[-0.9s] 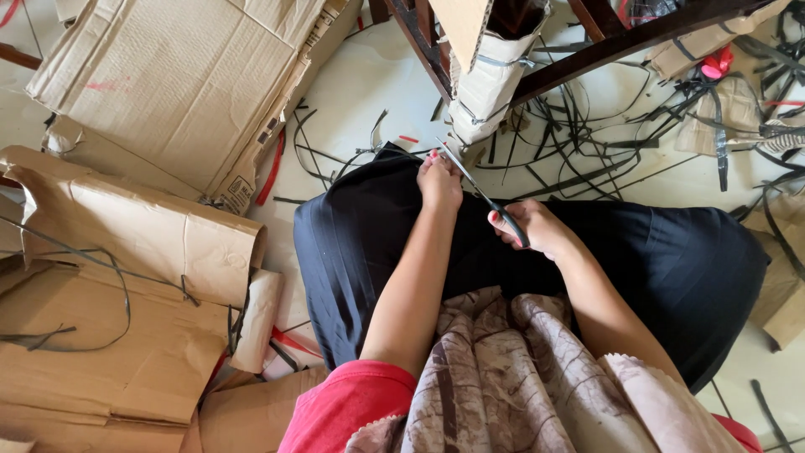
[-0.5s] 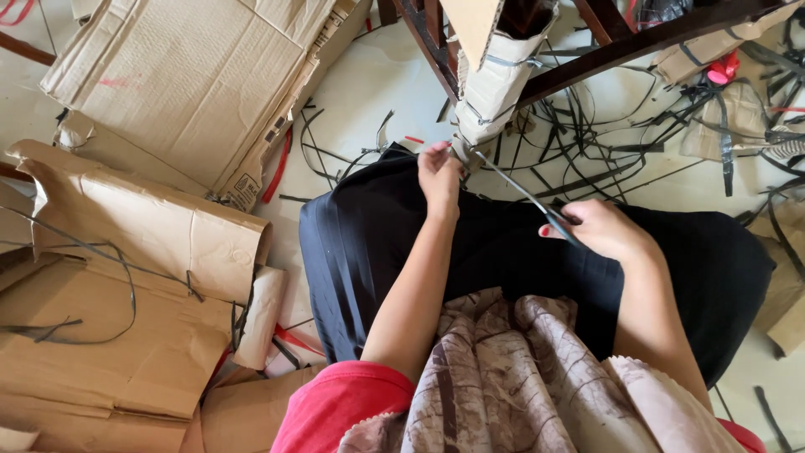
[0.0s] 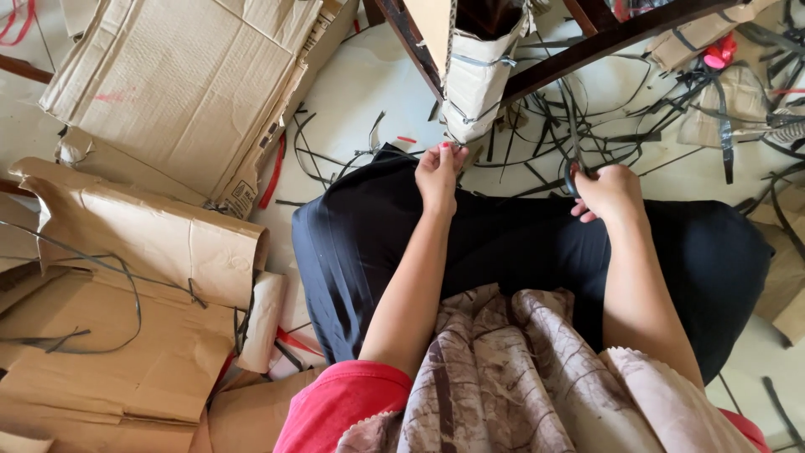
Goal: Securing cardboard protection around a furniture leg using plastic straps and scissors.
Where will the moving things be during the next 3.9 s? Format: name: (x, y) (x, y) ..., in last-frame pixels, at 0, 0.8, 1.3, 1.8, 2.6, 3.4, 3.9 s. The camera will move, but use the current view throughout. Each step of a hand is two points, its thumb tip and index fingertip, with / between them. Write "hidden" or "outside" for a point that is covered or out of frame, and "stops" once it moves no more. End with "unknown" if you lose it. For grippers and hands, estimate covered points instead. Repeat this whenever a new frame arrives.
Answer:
thin black plastic strap: hidden (503, 168) (515, 192) (472, 200) (494, 165) (465, 164) (467, 167)
left hand: (443, 145)/(450, 143) (483, 173)/(481, 166) (504, 196)/(510, 181) (470, 154)/(496, 166) (464, 174)/(468, 172) (446, 131)/(444, 138) (442, 143)/(440, 148)
right hand: (572, 178)/(574, 201) (567, 183)/(581, 186) (554, 164)/(563, 166) (477, 227)/(478, 236) (516, 191)/(514, 179) (481, 134)/(477, 148) (484, 104)/(484, 117)

